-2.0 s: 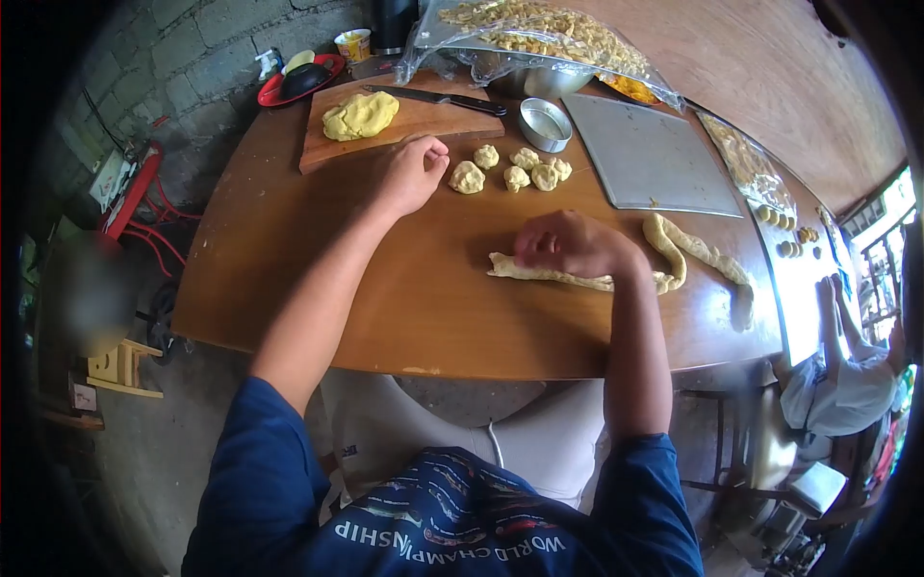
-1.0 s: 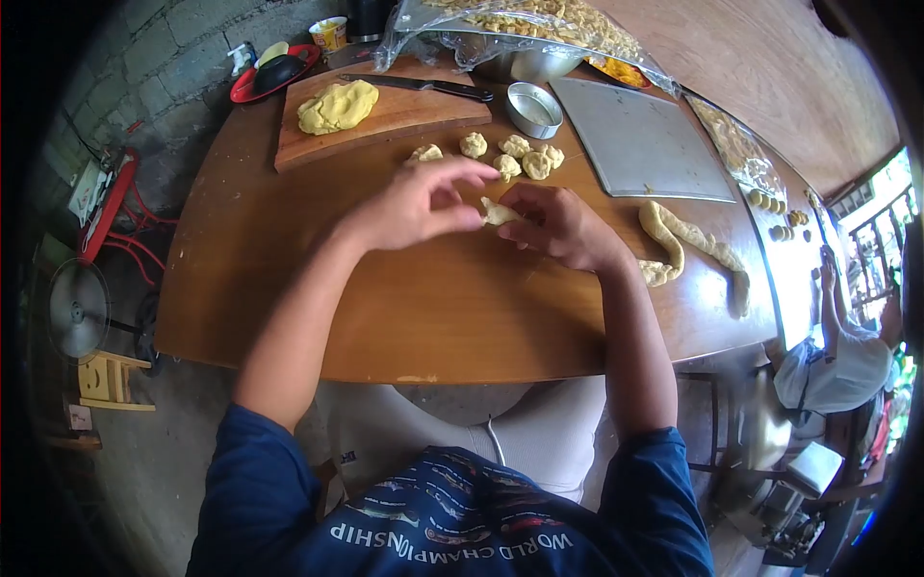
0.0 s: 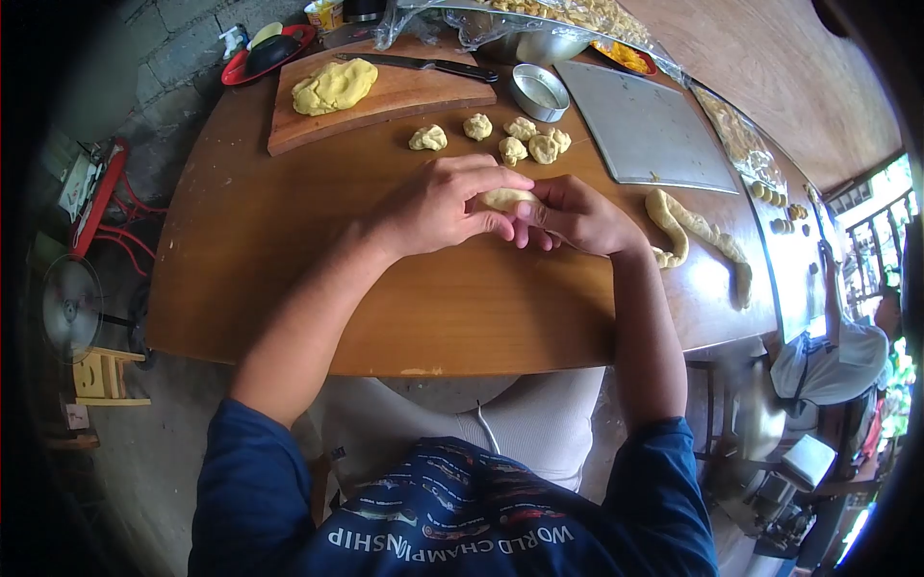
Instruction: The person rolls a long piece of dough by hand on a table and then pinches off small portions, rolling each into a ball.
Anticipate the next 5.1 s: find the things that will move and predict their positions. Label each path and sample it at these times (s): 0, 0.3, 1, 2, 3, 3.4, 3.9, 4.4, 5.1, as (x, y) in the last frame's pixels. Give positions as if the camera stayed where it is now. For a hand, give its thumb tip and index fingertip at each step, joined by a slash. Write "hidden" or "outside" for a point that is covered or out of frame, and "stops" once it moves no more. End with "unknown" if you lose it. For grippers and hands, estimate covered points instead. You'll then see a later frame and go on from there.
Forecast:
long dough rope: (679, 254) (675, 252) (658, 249) stops
lumpy dough ball: hidden hidden (433, 133) (435, 141) (486, 157) (513, 167) (483, 159) (458, 146) (472, 191)
left hand: (514, 220)/(532, 187) (511, 207)/(524, 187) (443, 134)/(445, 130) (443, 148)/(447, 149) (484, 195)/(511, 140) (504, 185)/(523, 141) (489, 158)/(486, 151) (474, 153)/(466, 147) (506, 208)/(499, 207)
right hand: (515, 212)/(512, 229) (510, 196)/(508, 226) (490, 232)/(487, 244) (494, 221)/(494, 226) (466, 217)/(469, 171) (511, 165)/(506, 162) (486, 179)/(489, 157) (499, 209)/(505, 186) (504, 222)/(512, 202)

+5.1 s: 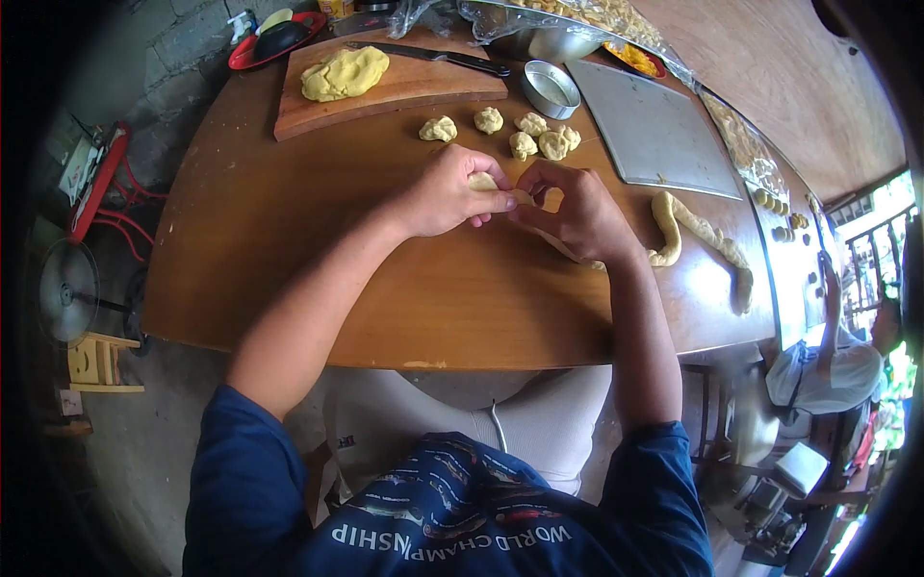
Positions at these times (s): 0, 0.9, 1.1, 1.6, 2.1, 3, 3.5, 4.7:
lumpy dough ball: (484, 183) (483, 179) (482, 175) (445, 137) (491, 157) (494, 147) (504, 172) (512, 163)
left hand: (517, 202)/(509, 201) (508, 190)/(517, 175) (510, 181)/(511, 172) (458, 126)/(463, 115) (495, 170)/(515, 133) (497, 148)/(498, 136) (508, 149)/(510, 170) (508, 169)/(503, 175)
right hand: (515, 216)/(523, 197) (516, 191)/(509, 190) (512, 193)/(512, 197) (497, 223)/(502, 219) (491, 192)/(506, 151) (498, 174)/(509, 153) (524, 181)/(518, 160) (525, 158)/(523, 163)

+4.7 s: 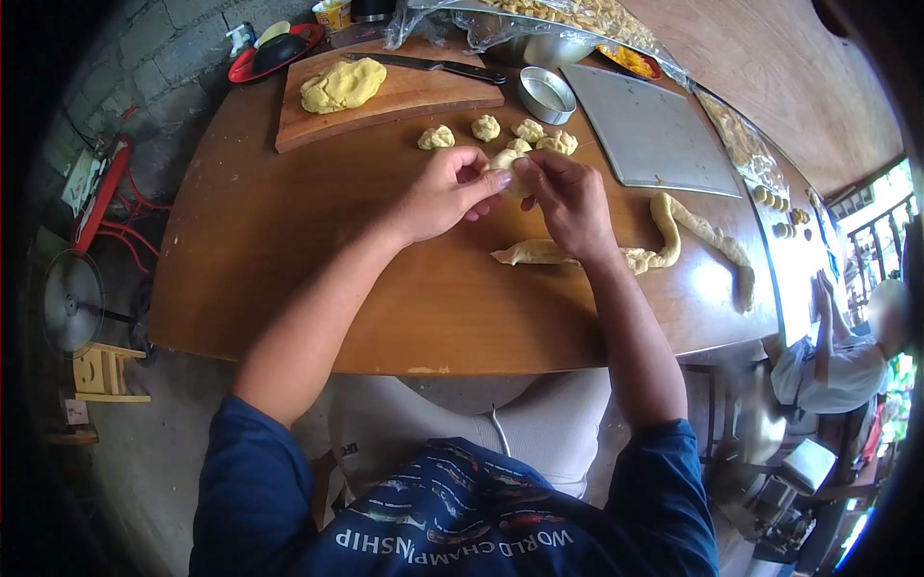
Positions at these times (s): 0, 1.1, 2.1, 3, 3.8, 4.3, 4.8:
lumpy dough ball: (508, 170) (494, 163) stops
left hand: (505, 175)/(499, 182) (488, 163)/(480, 149) (493, 164)/(484, 136) (510, 246)/(510, 223) (506, 238)/(525, 203) (508, 221)/(510, 205) (457, 153)/(474, 146)
right hand: (520, 164)/(519, 170) (532, 153)/(531, 164) (529, 273)/(526, 245) (512, 235)/(510, 244) (512, 231)/(511, 243) (507, 215)/(506, 238) (491, 250)/(488, 247)

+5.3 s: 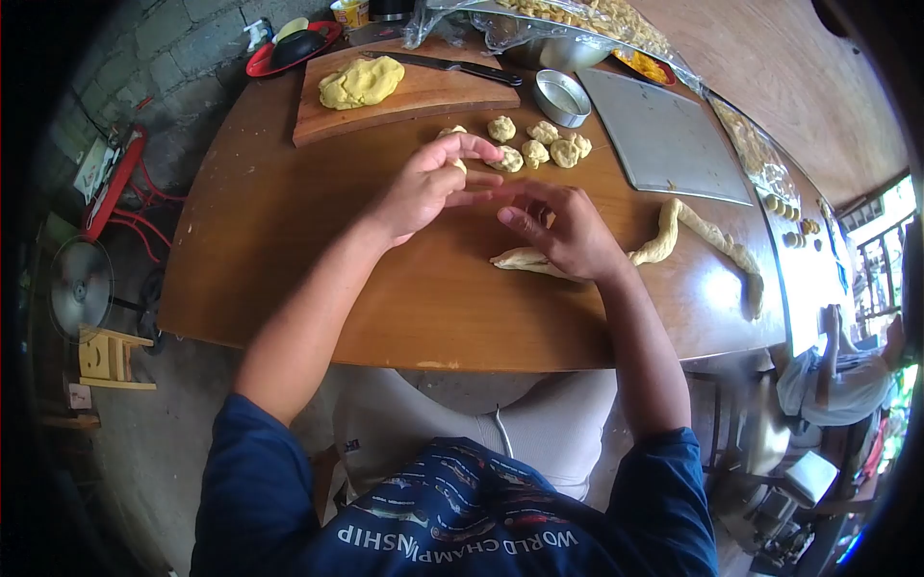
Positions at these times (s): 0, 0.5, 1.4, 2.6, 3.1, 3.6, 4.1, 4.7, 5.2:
small dough ball: (458, 170) (520, 189) (507, 179) (448, 174) (448, 174) (448, 174) hidden hidden hidden
left hand: (468, 172)/(490, 155) (506, 189)/(514, 194) (504, 201)/(504, 176) (430, 151)/(430, 139) (498, 256)/(522, 220) (509, 241)/(521, 229) (480, 183)/(482, 180) (510, 227)/(515, 204) (508, 216)/(529, 194)
right hand: (500, 225)/(500, 209) (508, 210)/(517, 186) (511, 188)/(510, 177) (517, 274)/(520, 249) (517, 244)/(520, 232) (516, 241)/(511, 237) (515, 244)/(510, 244) (517, 210)/(518, 219) (509, 228)/(515, 235)

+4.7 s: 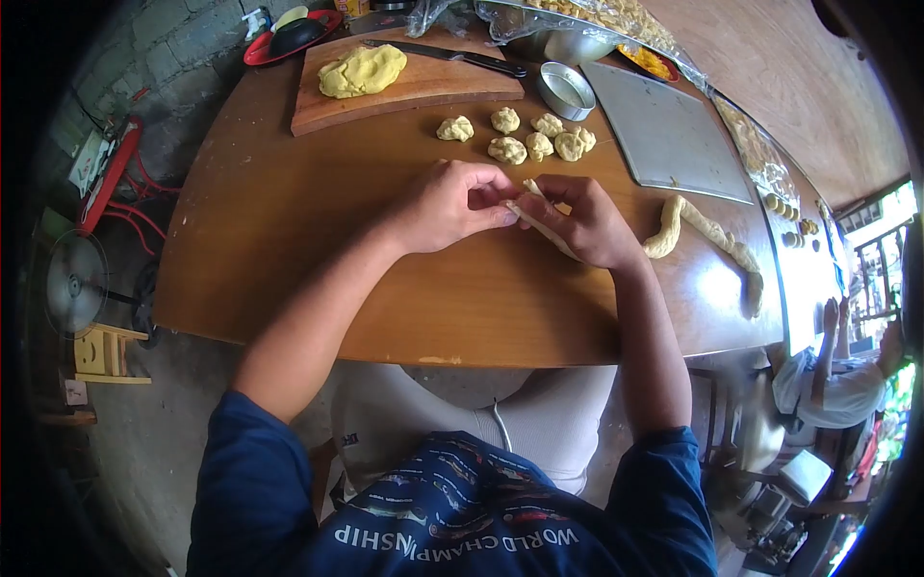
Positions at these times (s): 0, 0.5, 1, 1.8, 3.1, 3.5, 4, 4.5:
small dough ball: hidden hidden hidden (463, 181) (526, 183) (493, 172) (460, 162) (468, 158)
left hand: (515, 220)/(520, 197) (514, 209)/(536, 187) (499, 188)/(497, 180) (459, 172)/(457, 159) (520, 181)/(519, 200) (498, 177)/(499, 187) (456, 168)/(456, 144) (470, 166)/(471, 142)
right hand: (523, 203)/(524, 212) (515, 221)/(520, 228) (512, 238)/(506, 236) (512, 228)/(513, 221) (513, 203)/(521, 177) (505, 212)/(502, 172) (534, 189)/(534, 176) (540, 187)/(540, 184)

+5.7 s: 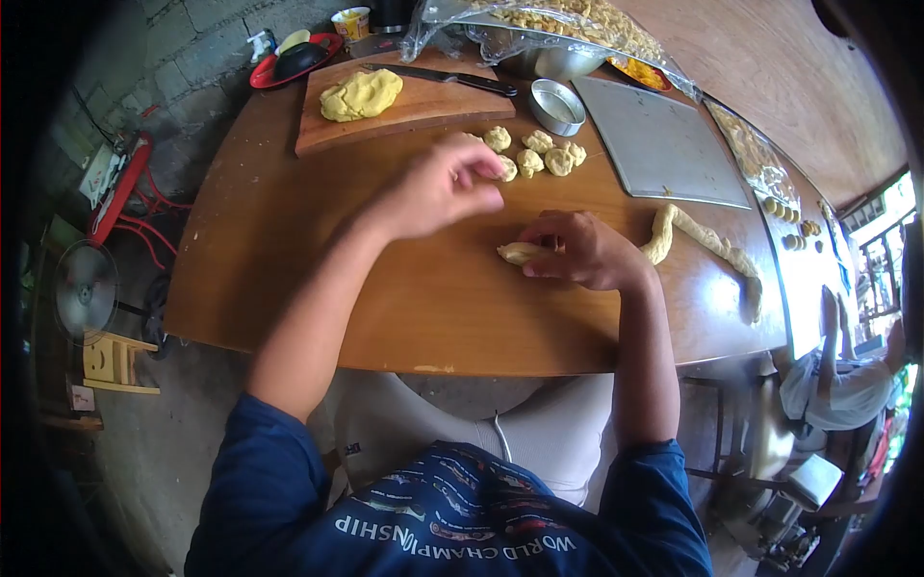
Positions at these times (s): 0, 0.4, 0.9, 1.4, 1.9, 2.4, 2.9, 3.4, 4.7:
small dough piece: hidden hidden hidden hidden (483, 168) (491, 176) (493, 171) (496, 166) (493, 220)
left hand: (493, 200)/(494, 170) (529, 253)/(537, 219) (521, 225)/(519, 221) (542, 237)/(542, 206) (488, 175)/(485, 170) (494, 186)/(513, 161) (505, 160)/(515, 178) (500, 175)/(506, 176) (522, 245)/(520, 230)
right hand: (530, 273)/(528, 247) (541, 236)/(541, 205) (539, 230)/(539, 233) (534, 213)/(522, 225) (545, 222)/(542, 243) (527, 204)/(525, 202) (505, 193)/(507, 159) (508, 189)/(500, 149) (520, 267)/(531, 244)

